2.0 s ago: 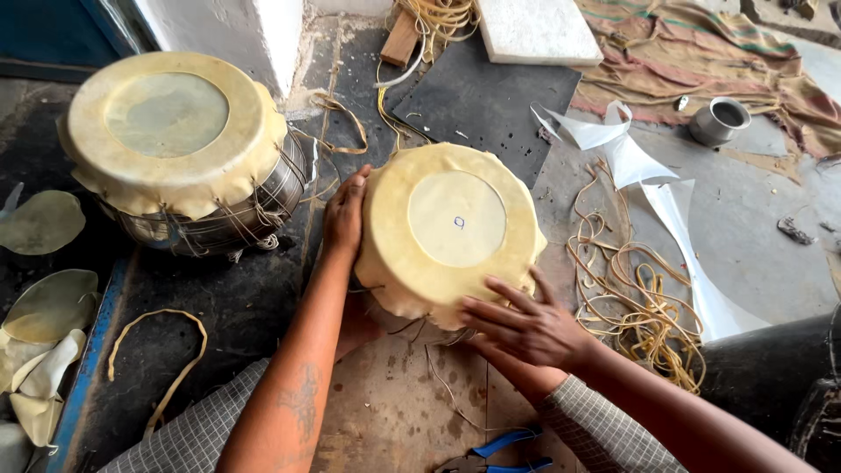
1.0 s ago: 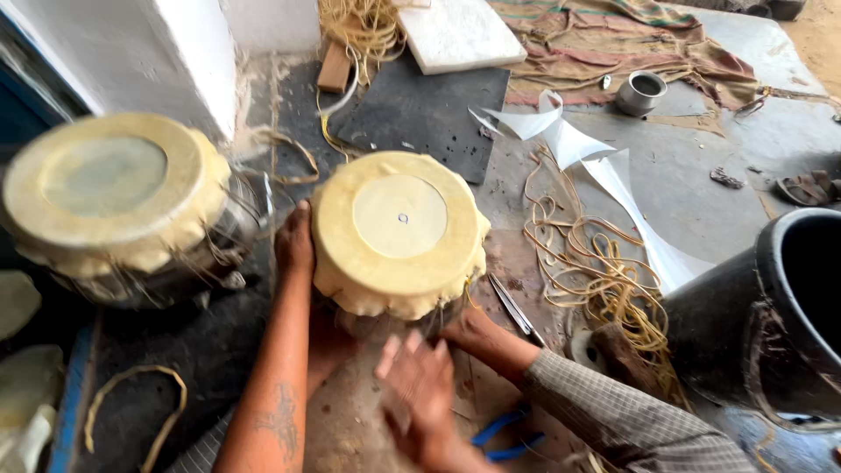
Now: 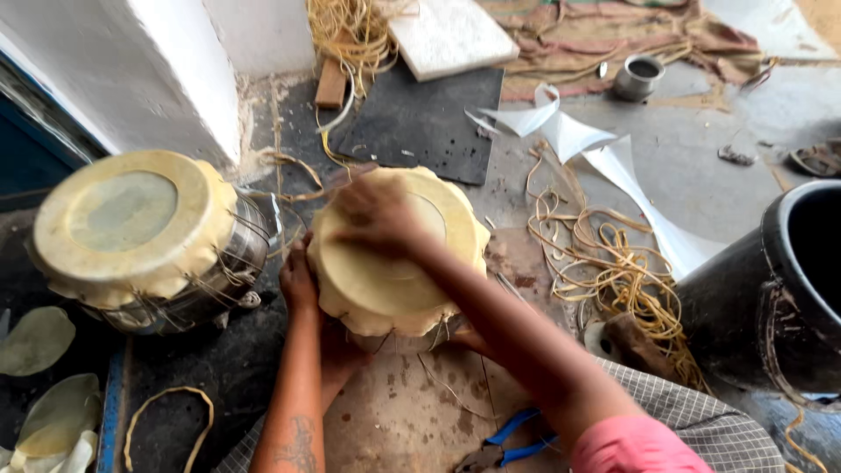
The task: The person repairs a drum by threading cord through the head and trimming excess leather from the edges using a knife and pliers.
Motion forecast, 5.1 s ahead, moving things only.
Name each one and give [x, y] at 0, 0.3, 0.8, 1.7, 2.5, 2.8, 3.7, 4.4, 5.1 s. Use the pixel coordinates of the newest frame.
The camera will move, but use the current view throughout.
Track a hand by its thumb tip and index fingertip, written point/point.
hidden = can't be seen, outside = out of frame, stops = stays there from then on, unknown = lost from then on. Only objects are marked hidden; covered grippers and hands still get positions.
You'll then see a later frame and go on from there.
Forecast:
steel tabla drum with cream leather head and small centre mark: [401, 258] [403, 261] [400, 259] [364, 231] [389, 237] [393, 215] [393, 221] [409, 247] [398, 242]
thin lacing cord: [440, 381] hidden hidden [447, 360] [431, 337] [443, 359] [441, 361] [396, 344] [394, 344]
left hand: [297, 245]/[312, 232] [305, 251]/[316, 240] [293, 254]/[293, 246] [393, 222]/[372, 175] [396, 254]/[380, 204] [396, 220]/[390, 173] [425, 223]/[410, 188] [419, 206]/[401, 175] [388, 365]/[388, 358]
right hand: [343, 241]/[343, 199] [350, 327]/[378, 256] [445, 387]/[437, 358] [421, 227]/[421, 225] [439, 340]/[425, 316] [465, 335]/[456, 325] [475, 320]/[473, 295] [405, 355]/[401, 363] [408, 349]/[403, 339]

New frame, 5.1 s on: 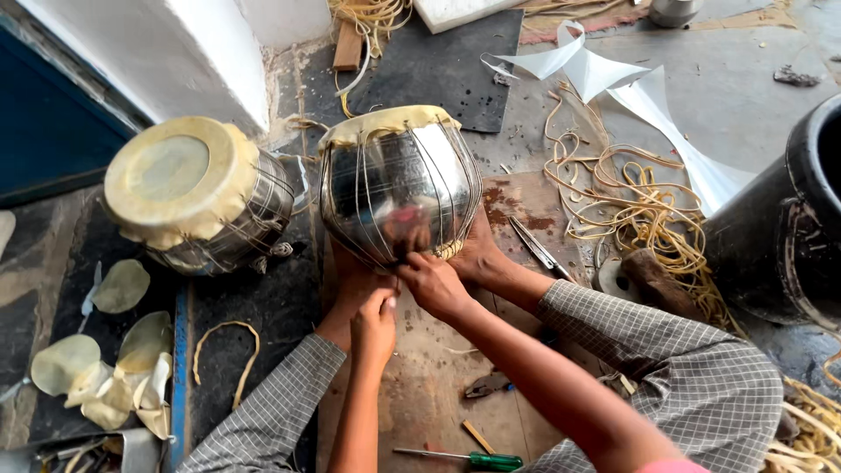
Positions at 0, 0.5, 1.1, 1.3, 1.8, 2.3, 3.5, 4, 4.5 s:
blue-handled pliers: [495, 382] [495, 382] [495, 382] [495, 382] [495, 382] [495, 382] [495, 382] [486, 376] [475, 381]
thin lacing cord: [398, 279] [400, 271] [400, 265] [399, 260] [412, 285] [411, 278] [417, 253] [393, 277] [405, 226]
left hand: [392, 296]/[392, 290] [391, 267]/[388, 264] [394, 265]/[391, 264] [397, 258]/[394, 264] [414, 307]/[412, 303] [414, 292]/[408, 292] [427, 259]/[415, 249] [391, 226]/[390, 240] [410, 213]/[403, 223]
right hand: [407, 279]/[401, 271] [405, 269]/[414, 259] [403, 266]/[413, 253] [405, 267]/[412, 252] [414, 267]/[414, 262] [434, 169]/[437, 171] [413, 262]/[428, 254] [507, 367]/[493, 352] [505, 399]/[496, 372]

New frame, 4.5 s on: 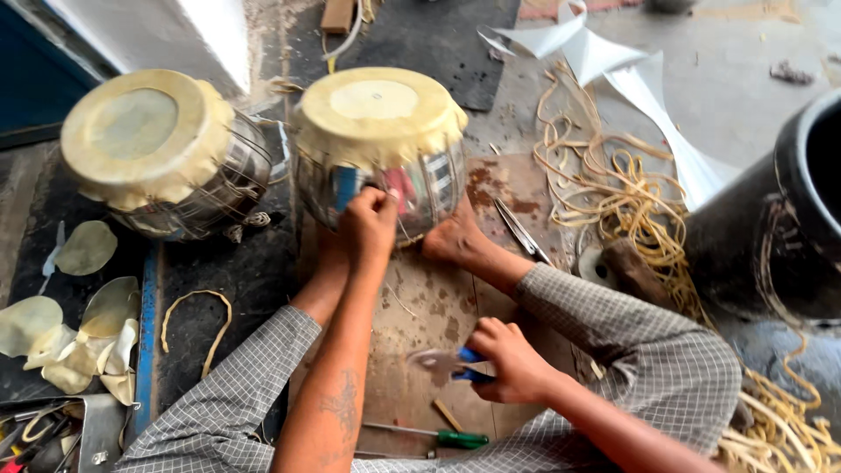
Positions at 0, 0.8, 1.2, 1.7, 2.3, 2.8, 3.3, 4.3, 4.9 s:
steel tabla drum with cream leather head and small centre mark: [380, 155] [380, 155] [380, 155] [378, 170] [386, 189] [396, 193] [381, 184] [379, 203] [379, 203]
blue-handled pliers: [453, 364] [417, 228] [393, 198] [400, 220] [410, 216] [403, 213] [448, 280] [478, 397] [478, 397]
thin lacing cord: [388, 204] [395, 200] [396, 205] [397, 194] [399, 178] [389, 177] [369, 180] [417, 233] [437, 251]
left hand: [393, 190]/[386, 201] [402, 199]/[399, 206] [404, 205]/[402, 207] [406, 207]/[401, 202] [407, 196]/[402, 192] [398, 193]/[392, 192] [386, 203]/[382, 205] [376, 237]/[351, 224] [343, 250]/[319, 216]
right hand: [482, 383]/[474, 356] [444, 263]/[443, 219] [421, 243]/[442, 194] [435, 228]/[428, 180] [435, 210]/[441, 182] [421, 202]/[431, 190] [455, 269]/[454, 258] [445, 208]/[461, 200] [440, 241]/[441, 243]

